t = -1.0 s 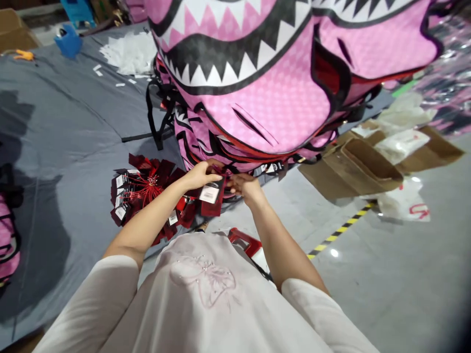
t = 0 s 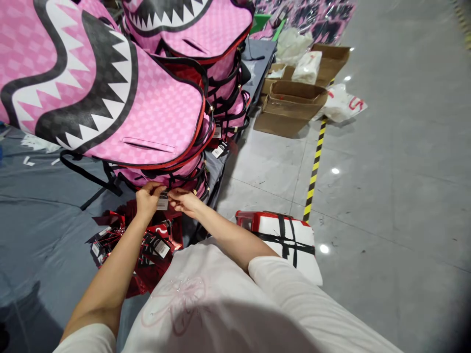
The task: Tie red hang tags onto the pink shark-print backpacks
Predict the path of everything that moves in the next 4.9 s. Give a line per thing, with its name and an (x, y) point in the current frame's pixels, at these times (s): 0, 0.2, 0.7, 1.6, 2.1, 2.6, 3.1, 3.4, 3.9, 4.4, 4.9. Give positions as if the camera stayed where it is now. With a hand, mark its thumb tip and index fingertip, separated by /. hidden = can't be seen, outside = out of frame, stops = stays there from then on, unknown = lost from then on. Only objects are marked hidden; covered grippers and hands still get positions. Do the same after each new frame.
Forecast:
red hang tag with white label: (163, 204) (171, 204) (171, 205) (170, 206) (169, 208) (170, 209) (173, 208) (174, 210) (176, 210) (176, 212) (184, 212)
left hand: (163, 187)/(164, 185) (161, 189)/(164, 188) (163, 189)/(167, 187) (167, 190)/(172, 189) (170, 191)/(172, 188) (170, 192)/(173, 191) (171, 193)/(171, 194) (170, 195)/(172, 196) (172, 196)/(174, 196) stops

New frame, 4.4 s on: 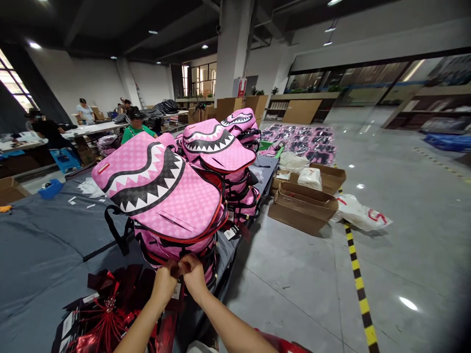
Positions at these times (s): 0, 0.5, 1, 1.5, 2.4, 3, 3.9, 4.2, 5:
red hang tag with white label: (176, 293) (183, 297) (177, 291) (182, 284) (183, 289) (185, 283) (192, 275) (178, 290) (178, 290)
bunch of red hang tags: (110, 314) (110, 314) (110, 314) (110, 314) (110, 314) (110, 314) (110, 314) (111, 340) (113, 337)
left hand: (177, 269)/(180, 269) (176, 268)/(181, 267) (175, 267)/(181, 263) (179, 262)/(182, 261) (180, 263)/(183, 261) (181, 262)/(183, 259) (179, 265)/(181, 256) (102, 317)/(107, 315) outside
right hand: (182, 265)/(180, 267) (181, 264)/(180, 266) (180, 260)/(180, 263) (181, 255)/(182, 258) (181, 256)/(183, 257) (181, 255)/(183, 257) (182, 258)/(186, 256) (171, 283)/(174, 274) (114, 320)/(104, 313)

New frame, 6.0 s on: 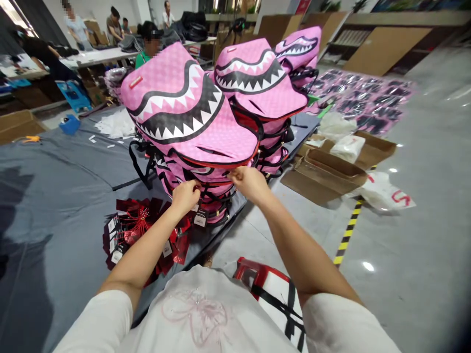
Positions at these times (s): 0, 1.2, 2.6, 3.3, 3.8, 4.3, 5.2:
red hang tag with white label: (185, 220) (221, 208) (226, 195) (225, 198) stops
left hand: (195, 190)/(200, 187) (221, 196)/(220, 184) (224, 187)/(226, 185) (223, 188)/(226, 187) (221, 190)/(221, 190) (223, 189)/(222, 191) (223, 187)/(225, 194)

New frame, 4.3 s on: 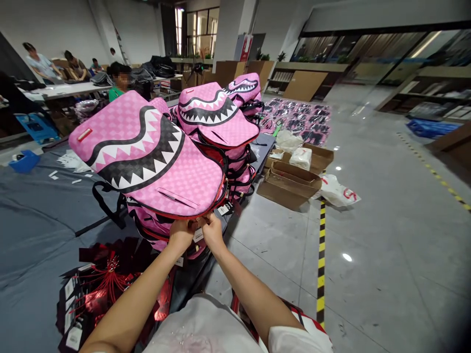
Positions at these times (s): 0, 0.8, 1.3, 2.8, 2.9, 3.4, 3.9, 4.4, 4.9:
left hand: (196, 222)/(196, 225) (196, 222)/(198, 228) (195, 221)/(195, 221) (200, 220)/(202, 217) stops

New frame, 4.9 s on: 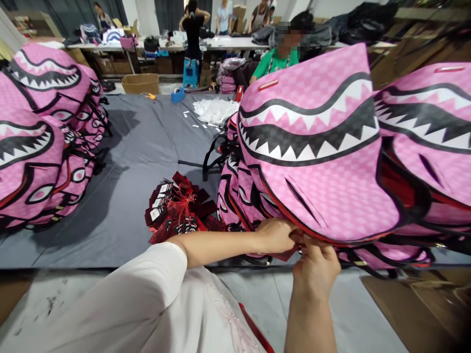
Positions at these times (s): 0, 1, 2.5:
bunch of red hang tags: (179, 208) (182, 215) (71, 292)
left hand: (299, 237)/(303, 235) (191, 206)/(188, 196) (14, 300)/(19, 302)
right hand: (305, 233)/(310, 240) (302, 262)/(308, 258) (196, 242)/(204, 244)

